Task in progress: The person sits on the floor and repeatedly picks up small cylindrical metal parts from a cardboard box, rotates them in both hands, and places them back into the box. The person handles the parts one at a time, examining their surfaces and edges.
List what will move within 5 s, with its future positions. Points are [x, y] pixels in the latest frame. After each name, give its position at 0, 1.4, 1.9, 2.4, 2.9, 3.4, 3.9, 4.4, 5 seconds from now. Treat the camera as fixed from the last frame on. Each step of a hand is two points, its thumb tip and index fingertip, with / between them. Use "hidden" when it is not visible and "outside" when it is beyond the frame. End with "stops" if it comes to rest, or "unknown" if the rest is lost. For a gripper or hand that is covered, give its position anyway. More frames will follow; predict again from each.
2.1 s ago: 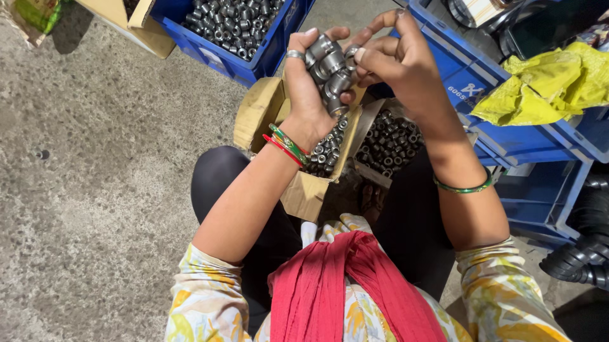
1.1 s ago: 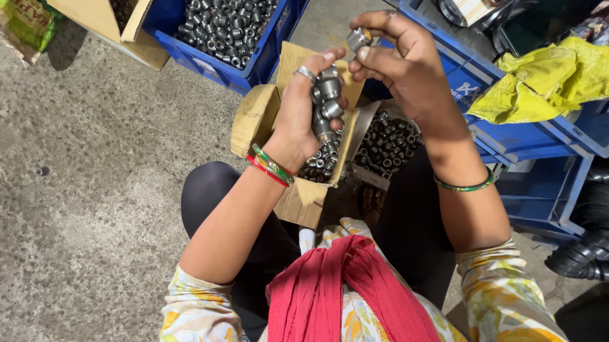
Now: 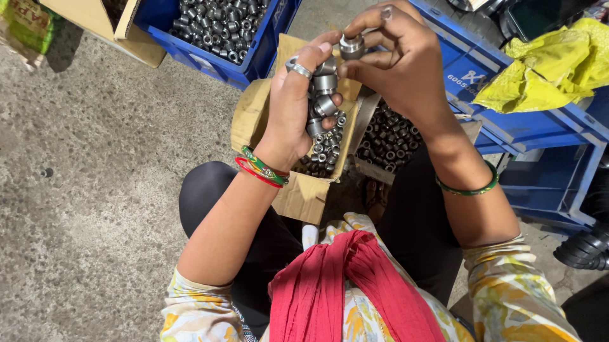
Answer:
handful of cylindrical metal parts: [323, 95] [323, 98] [328, 100] [327, 100] [329, 106] [326, 101] [324, 100] [320, 97] [320, 94]
small steel cylindrical part: [352, 47] [353, 48] [353, 47] [350, 50] [346, 58] [363, 59] [380, 61] [386, 54] [393, 51]
small steel cylindrical part: hidden hidden hidden hidden hidden [330, 62] [343, 53] [344, 40] [347, 43]
left hand: [320, 47]/[340, 35] [336, 45]/[346, 43] [330, 39]/[339, 69] [328, 42]/[337, 64] [327, 47]/[339, 75] [313, 35]/[347, 46] [319, 40]/[334, 63] [325, 51]/[332, 45] [336, 52]/[342, 49]
right hand: [342, 66]/[352, 32] [352, 53]/[359, 34] [351, 58]/[359, 38] [354, 61]/[357, 38] [339, 65]/[351, 40] [372, 50]/outside [349, 72]/[353, 55] [355, 58]/[361, 46] [356, 58]/[367, 23]

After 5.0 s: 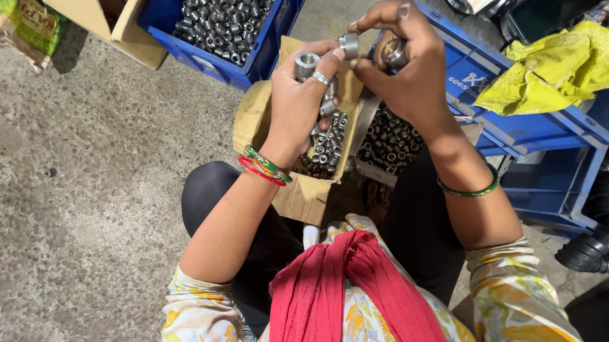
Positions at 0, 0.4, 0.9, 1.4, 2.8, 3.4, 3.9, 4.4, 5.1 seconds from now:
handful of cylindrical metal parts: [322, 95] [316, 79] [322, 91] [317, 83] [321, 94] [323, 96] [328, 92] stops
small steel cylindrical part: [394, 53] [390, 56] [386, 59] [377, 76] hidden hidden hidden hidden hidden
small steel cylindrical part: [348, 46] [352, 51] [350, 51] [351, 56] [382, 56] [387, 58] [383, 54] [385, 60] [377, 61]
small steel cylindrical part: hidden hidden hidden hidden [341, 46] [344, 35] [354, 38] [358, 41] [359, 44]
left hand: [337, 54]/[343, 52] [342, 62]/[346, 58] [335, 58]/[342, 56] [339, 61]/[345, 54] [314, 43]/[327, 38] [325, 44]/[337, 30] [337, 55]/[344, 40] [341, 58]/[350, 43] [342, 57]/[352, 43]
right hand: [357, 60]/[367, 26] [364, 47]/[358, 36] [355, 66]/[359, 44] [367, 45]/[348, 46] [341, 61]/[350, 47] [349, 53]/[357, 43] [358, 47]/[358, 26] [362, 52]/[365, 33] [358, 56]/[374, 36]

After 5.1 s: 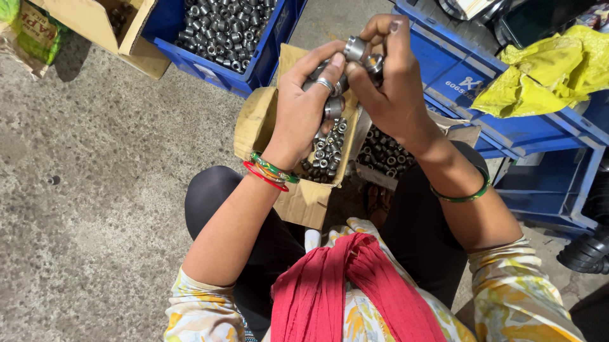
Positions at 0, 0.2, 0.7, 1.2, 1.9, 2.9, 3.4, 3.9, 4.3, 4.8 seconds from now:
handful of cylindrical metal parts: [331, 97] [329, 93] [325, 89] [328, 92] [319, 93] [320, 102] [307, 81] [314, 100] [308, 87] [315, 100]
small steel cylindrical part: [357, 49] [362, 51] [355, 48] [365, 64] [381, 78] hidden hidden hidden hidden hidden
small steel cylindrical part: hidden hidden hidden hidden [326, 70] [346, 41] [349, 51] [346, 59] [348, 52] [344, 57]
left hand: [340, 62]/[350, 48] [345, 70]/[353, 55] [342, 62]/[348, 47] [347, 70]/[354, 57] [321, 54]/[321, 28] [324, 48]/[335, 49] [342, 67]/[337, 65] [331, 60]/[332, 64] [339, 75]/[328, 66] [332, 62]/[330, 66]
right hand: [356, 62]/[371, 41] [363, 62]/[361, 46] [355, 55]/[360, 41] [369, 45]/[361, 47] [390, 14]/[373, 47] [350, 57]/[355, 48] [364, 53]/[352, 56] [356, 68]/[354, 55] [363, 60]/[353, 60] [358, 66]/[351, 57]

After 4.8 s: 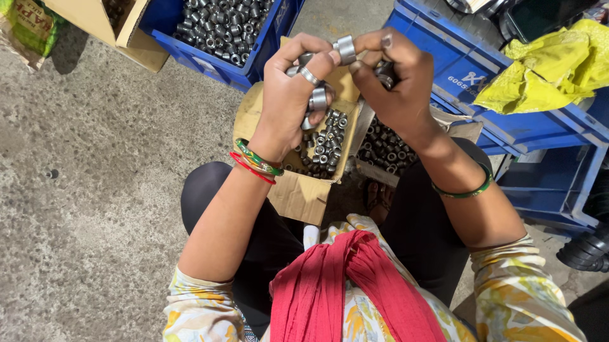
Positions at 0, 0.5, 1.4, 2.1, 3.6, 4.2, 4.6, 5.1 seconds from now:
handful of cylindrical metal parts: [315, 95] [318, 93] [311, 84] [311, 87] [318, 87] [317, 80] [313, 77] [312, 77]
small steel cylindrical part: [344, 50] [344, 50] [338, 43] [344, 45] [354, 38] [362, 40] [366, 46] [366, 49]
left hand: [332, 55]/[331, 60] [333, 54]/[334, 61] [322, 37]/[323, 24] [314, 32]/[323, 19] [341, 54]/[346, 46] [349, 55]/[352, 50] [359, 58]/[352, 53] [355, 70]/[356, 57]
right hand: [358, 61]/[352, 51] [357, 60]/[347, 50] [345, 81]/[335, 51] [358, 72]/[341, 61] [361, 52]/[360, 44] [366, 52]/[370, 46] [366, 58]/[371, 50] [380, 59]/[376, 60]

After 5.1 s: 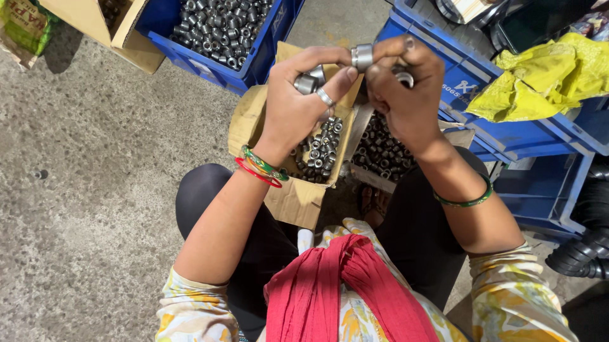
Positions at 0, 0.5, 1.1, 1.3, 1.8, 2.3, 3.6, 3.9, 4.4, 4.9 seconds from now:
handful of cylindrical metal parts: [308, 83] [304, 81] [314, 101] [301, 76] [316, 103] [316, 94] [318, 105] stops
small steel cylindrical part: [362, 56] [361, 57] [351, 56] [349, 55] [348, 56] [351, 55] [355, 59] hidden hidden hidden
small steel cylindrical part: hidden hidden hidden hidden hidden hidden hidden [346, 63] [341, 72] [359, 57]
left hand: [351, 77]/[352, 64] [345, 79]/[345, 63] [335, 61]/[343, 59] [338, 64]/[340, 56] [334, 62]/[341, 64] [337, 63]/[341, 66] [337, 61]/[346, 65] [329, 46]/[346, 63] [329, 44]/[350, 55] [340, 58]/[352, 61]
right hand: [375, 66]/[372, 67] [370, 69]/[368, 64] [360, 71]/[361, 58] [358, 62]/[353, 59] [358, 64]/[360, 56] [358, 60]/[356, 60] [381, 43]/[365, 46] [351, 74]/[367, 59] [340, 88]/[360, 63] [352, 65]/[369, 45]

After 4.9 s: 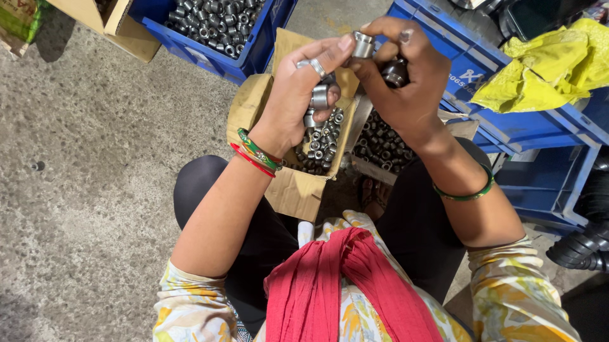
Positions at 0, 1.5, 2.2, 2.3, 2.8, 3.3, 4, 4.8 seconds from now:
handful of cylindrical metal parts: [319, 97] [321, 98] [320, 99] [319, 99] [317, 98] [319, 96] [307, 84] [312, 91]
small steel cylindrical part: [362, 45] [352, 44] [353, 39] [352, 40] [351, 45] [361, 59] [380, 48] hidden
small steel cylindrical part: hidden hidden hidden hidden hidden hidden [310, 72] [353, 31]
left hand: [341, 45]/[354, 49] [329, 35]/[344, 66] [327, 30]/[340, 64] [327, 32]/[336, 62] [327, 38]/[335, 58] [346, 69]/[363, 41] [296, 37]/[307, 38] [319, 40]/[329, 29]
right hand: [354, 53]/[372, 31] [338, 52]/[355, 29] [345, 57]/[351, 19] [345, 60]/[353, 21] [339, 63]/[353, 23] [343, 66]/[357, 29] [394, 18]/[380, 30] [366, 42]/[346, 36]

